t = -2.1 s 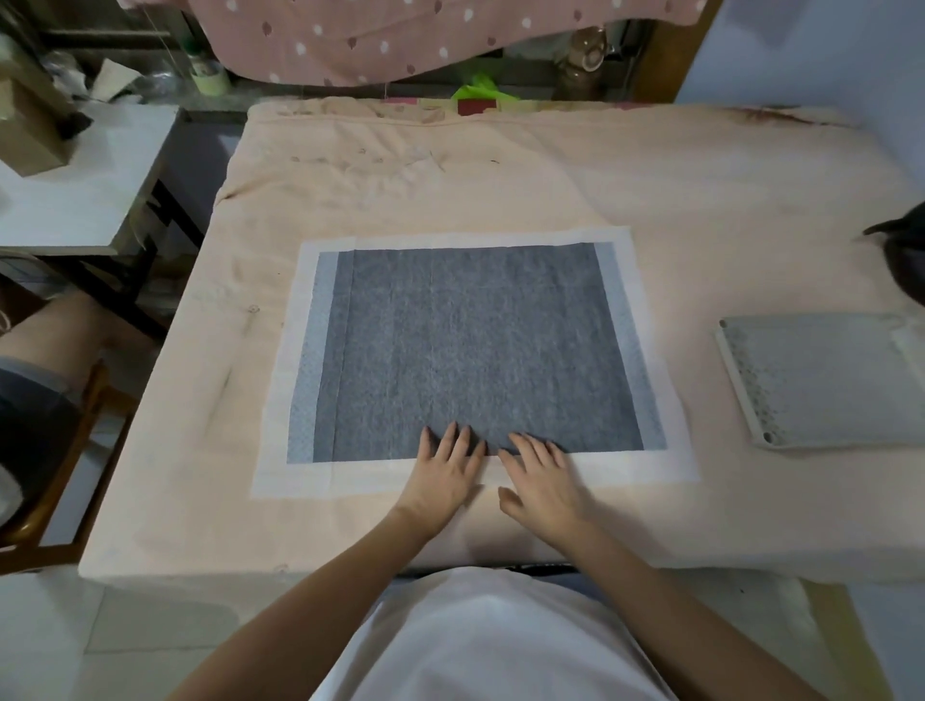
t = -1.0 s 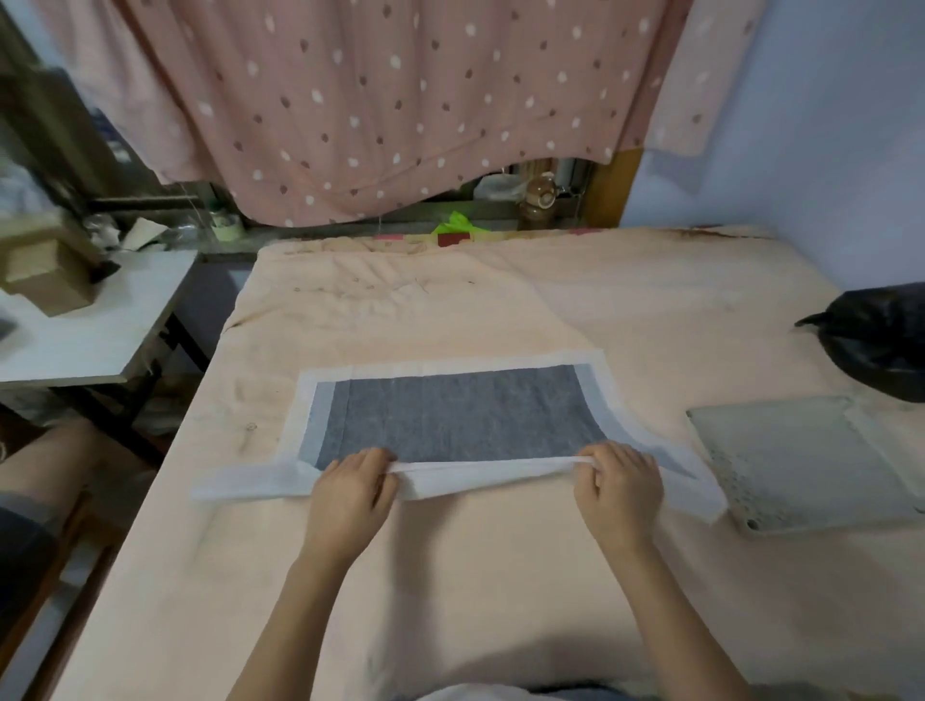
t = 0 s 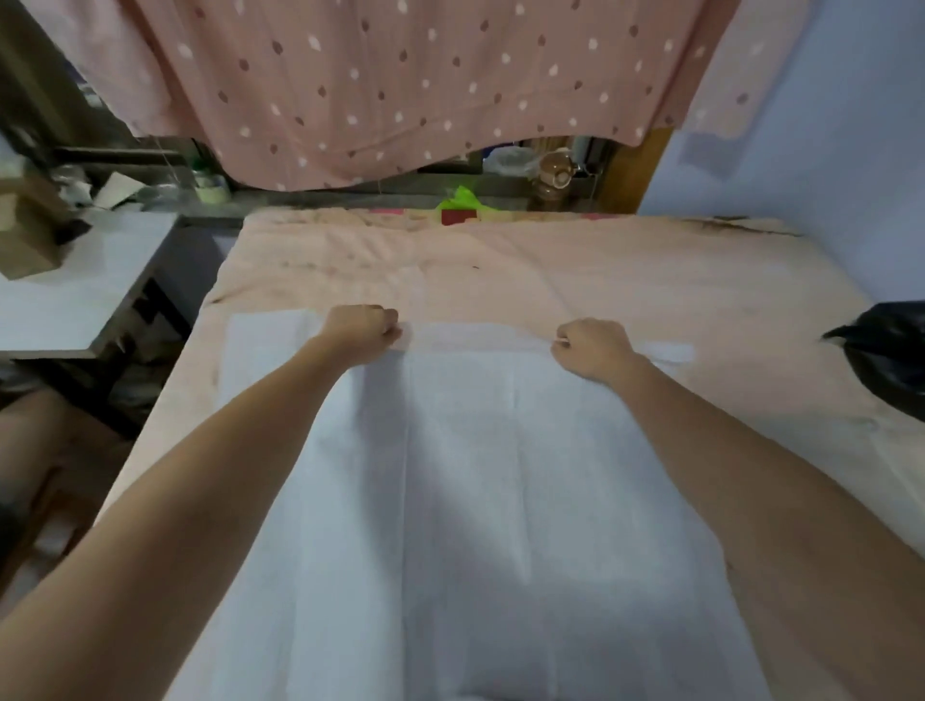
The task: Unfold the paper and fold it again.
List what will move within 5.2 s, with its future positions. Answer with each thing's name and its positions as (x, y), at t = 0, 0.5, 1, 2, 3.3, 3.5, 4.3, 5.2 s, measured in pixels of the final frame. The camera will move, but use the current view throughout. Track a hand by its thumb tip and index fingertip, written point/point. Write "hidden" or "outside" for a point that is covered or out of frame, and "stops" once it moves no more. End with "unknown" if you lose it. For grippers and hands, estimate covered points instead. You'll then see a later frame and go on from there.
gray and white paper sheet: (470, 491) (461, 490) (453, 472) (450, 462) (450, 462) (445, 462) (452, 429) (450, 424)
left hand: (396, 322)/(382, 325) (410, 382)/(399, 355) (419, 424)/(411, 397) (430, 548)/(420, 508) (360, 600)/(378, 565) (344, 593)/(361, 574) (328, 473)/(334, 467) (449, 482)/(437, 453)
right hand: (561, 335)/(567, 348) (521, 398)/(528, 364) (492, 434)/(496, 409) (492, 542)/(507, 508) (512, 645)/(501, 587) (551, 637)/(532, 576) (575, 468)/(572, 461) (458, 477)/(465, 451)

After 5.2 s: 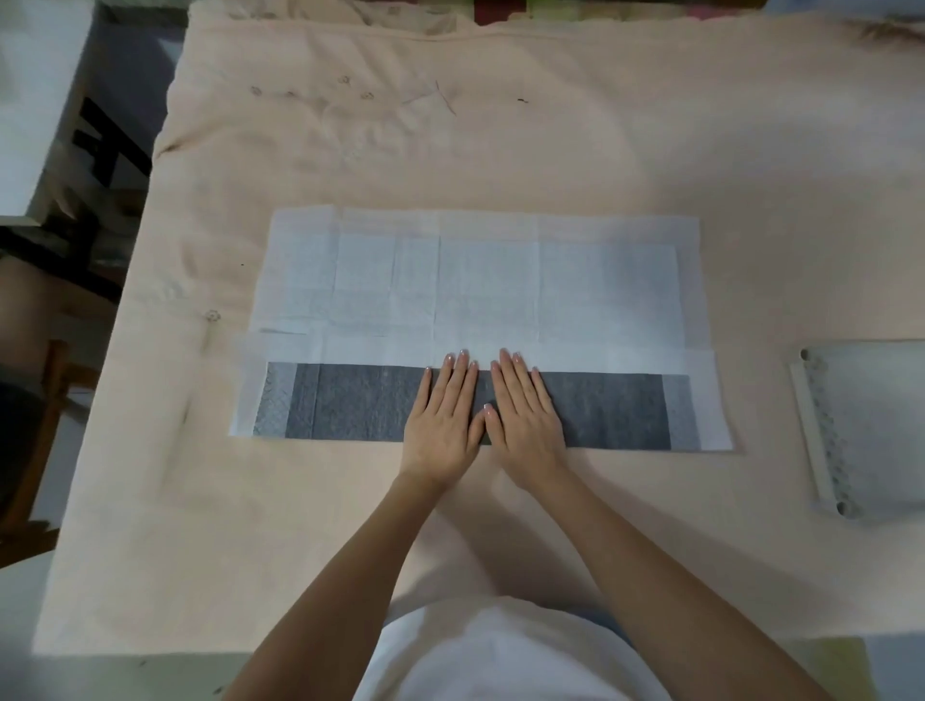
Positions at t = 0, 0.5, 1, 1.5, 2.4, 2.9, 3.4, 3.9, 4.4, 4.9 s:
gray and white paper sheet: (481, 327) (480, 327) (479, 325) (484, 329) (481, 332) (476, 334) (489, 330) (488, 330) (491, 352) (483, 367)
left hand: (480, 407)/(466, 368) (480, 405)/(465, 362) (481, 403)/(468, 360) (467, 408)/(456, 366) (315, 370)/(276, 340) (437, 259)/(429, 214) (449, 235)/(425, 196) (429, 240)/(412, 214) (378, 283)/(386, 273) (383, 362)/(400, 323)
right hand: (491, 402)/(500, 366) (587, 401)/(600, 366) (674, 405)/(696, 372) (494, 413)/(506, 376) (496, 409)/(503, 376) (562, 280)/(566, 236) (532, 236)/(557, 205) (551, 231)/(563, 229) (585, 274)/(594, 275) (584, 369)/(585, 365)

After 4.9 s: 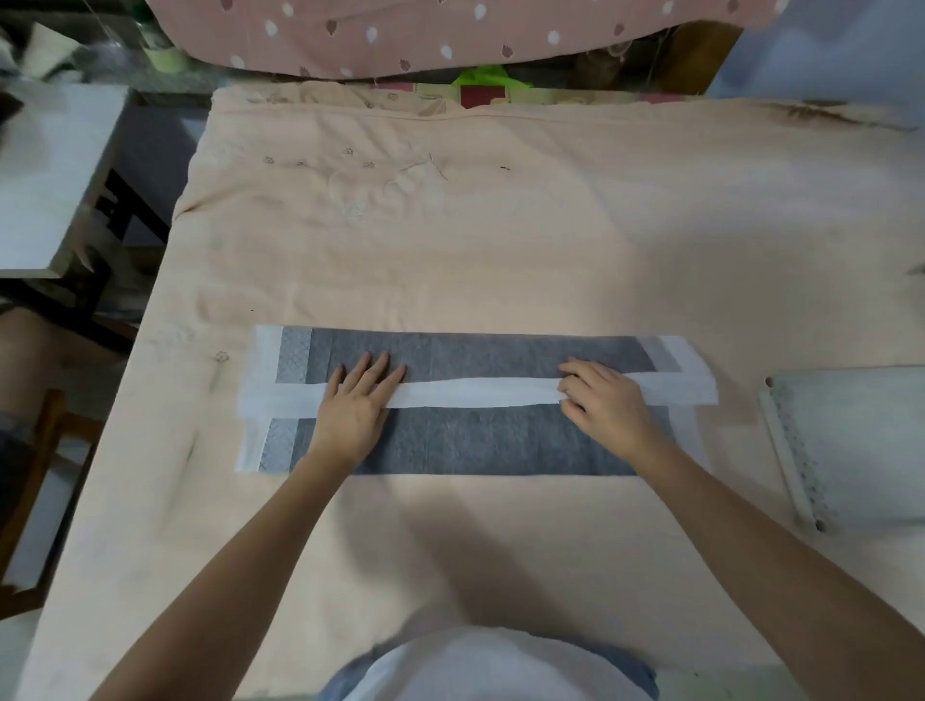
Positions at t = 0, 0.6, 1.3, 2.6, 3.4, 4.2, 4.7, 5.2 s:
gray and white paper sheet: (477, 400) (475, 402) (487, 404) (471, 406) (457, 408) (471, 402) (476, 402) (495, 411)
left hand: (384, 397)/(399, 361) (442, 381)/(437, 342) (466, 366)/(459, 334) (459, 370)/(459, 338) (289, 359)/(274, 330) (290, 359)/(279, 366) (279, 349)/(278, 351) (356, 321)/(347, 320)
right hand: (571, 400)/(571, 396) (520, 388)/(519, 363) (520, 367)/(526, 335) (463, 371)/(471, 339) (464, 376)/(470, 342) (259, 491)/(276, 458) (250, 424)/(272, 405) (355, 414)/(376, 419)

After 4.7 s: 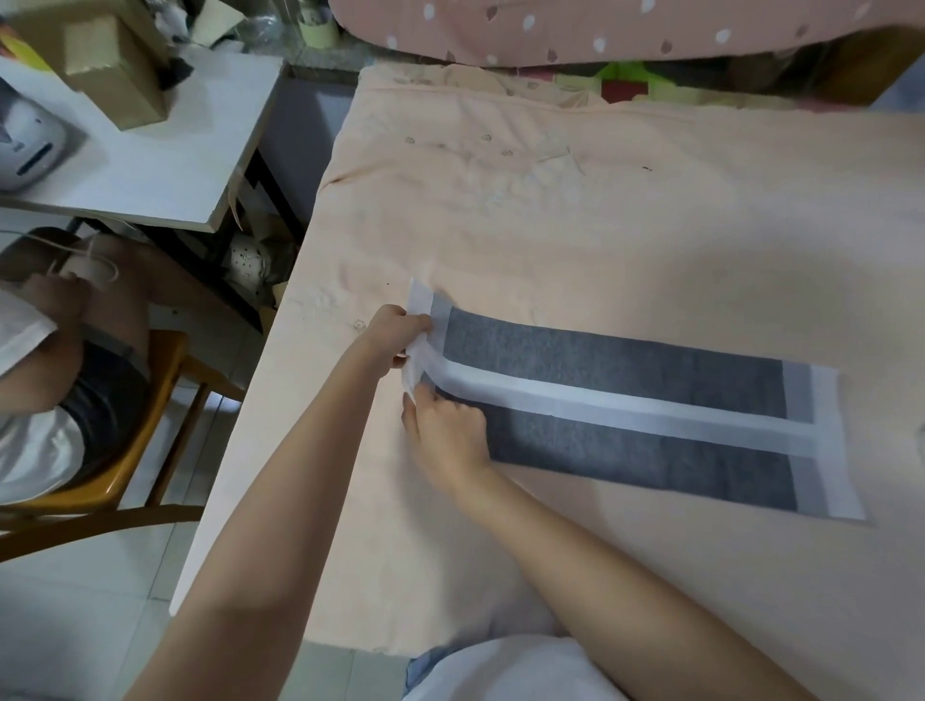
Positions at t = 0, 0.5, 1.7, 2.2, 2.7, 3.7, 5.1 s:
gray and white paper sheet: (622, 408) (657, 421) (688, 416) (690, 418) (689, 418) (690, 407) (692, 418)
left hand: (428, 326)/(424, 328) (517, 309)/(507, 307) (610, 413)/(595, 380) (622, 415)/(610, 378) (626, 417)/(615, 383) (608, 392)/(600, 352) (605, 387)/(588, 352)
right hand: (405, 395)/(419, 380) (514, 402)/(535, 409) (652, 460)/(667, 473) (660, 472)/(678, 465) (683, 491)/(693, 483) (659, 410)/(686, 428) (654, 379)/(672, 348)

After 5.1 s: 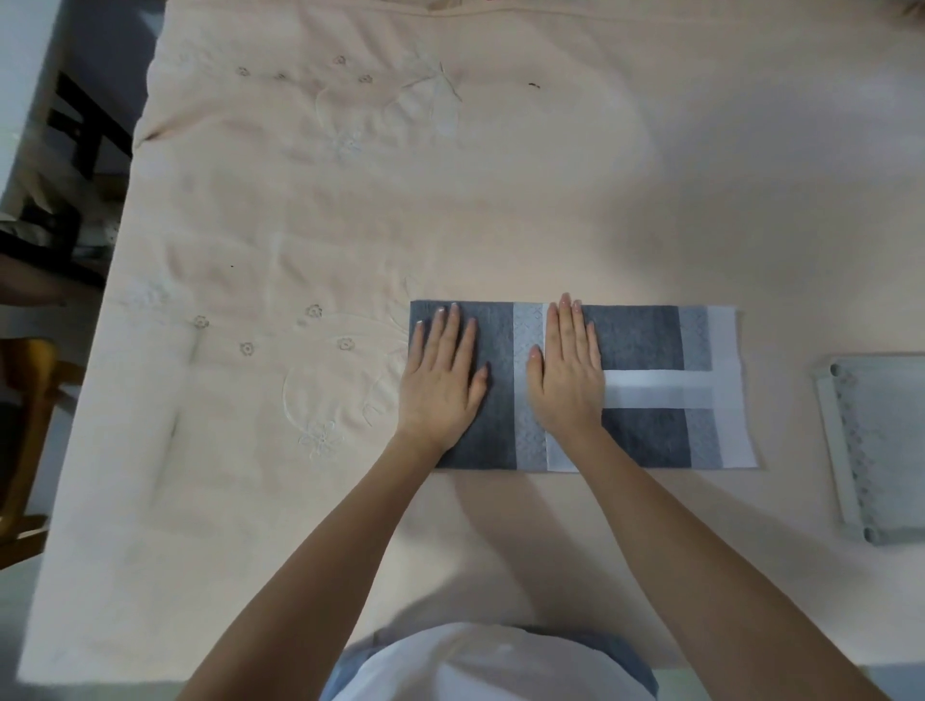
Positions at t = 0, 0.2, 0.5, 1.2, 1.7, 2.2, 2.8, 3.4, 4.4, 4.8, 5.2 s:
gray and white paper sheet: (578, 384) (579, 385) (560, 386) (577, 387) (575, 386) (572, 389) (577, 389) (519, 386) stops
left hand: (482, 362)/(466, 322) (515, 350)/(501, 307) (437, 329)/(413, 292) (457, 412)/(440, 373) (458, 413)/(440, 373) (539, 427)/(528, 378) (584, 417)/(565, 372) (557, 367)/(529, 368) (563, 372)/(549, 321) (569, 367)/(548, 319) (574, 372)/(558, 321)
right hand: (539, 345)/(560, 306) (540, 347)/(560, 307) (540, 349)/(560, 308) (501, 372)/(525, 327) (518, 420)/(531, 379) (719, 443)/(766, 447) (706, 423)/(731, 439) (550, 447)/(561, 430) (570, 470)/(587, 402) (620, 450)/(607, 411) (608, 439)/(611, 392)

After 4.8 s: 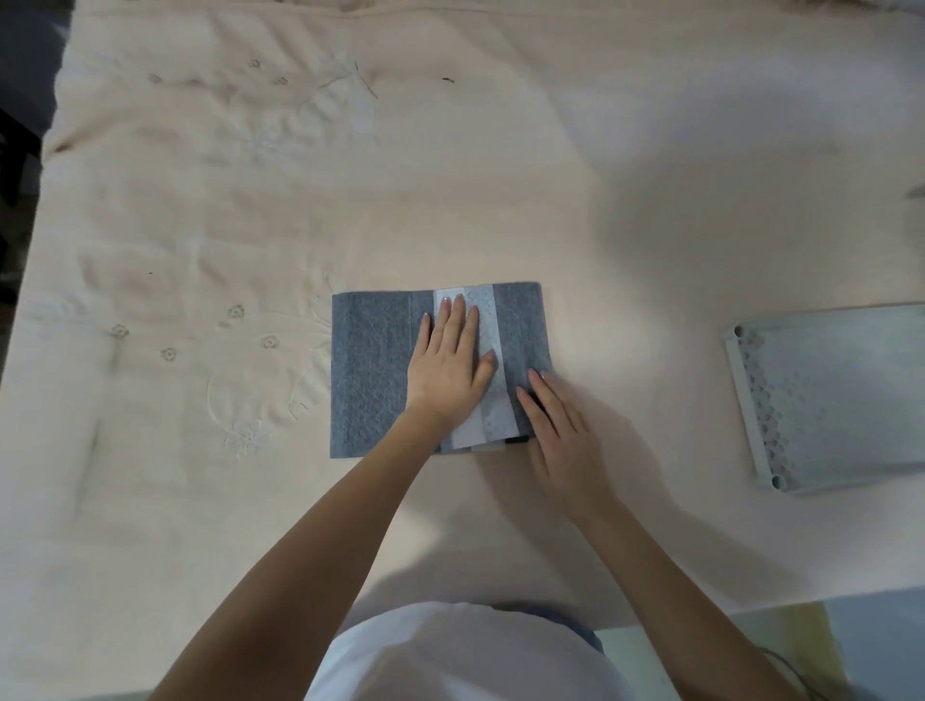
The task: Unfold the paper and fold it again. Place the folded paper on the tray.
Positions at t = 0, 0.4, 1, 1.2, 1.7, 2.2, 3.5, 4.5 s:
gray and white paper sheet: (438, 369) (440, 368) (440, 370) (442, 370) (443, 368) (445, 369) (416, 375) (421, 429)
left hand: (490, 348)/(469, 304) (495, 353)/(478, 305) (491, 354)/(475, 308) (491, 352)/(474, 307) (491, 354)/(475, 308) (335, 358)/(309, 342) (289, 391)/(306, 386) (322, 435)/(321, 418)
right hand: (539, 424)/(527, 388) (524, 412)/(527, 368) (503, 317)/(517, 282) (537, 319)/(550, 284) (511, 398)/(517, 360) (545, 360)/(557, 343) (537, 363)/(535, 369) (504, 423)/(498, 407)

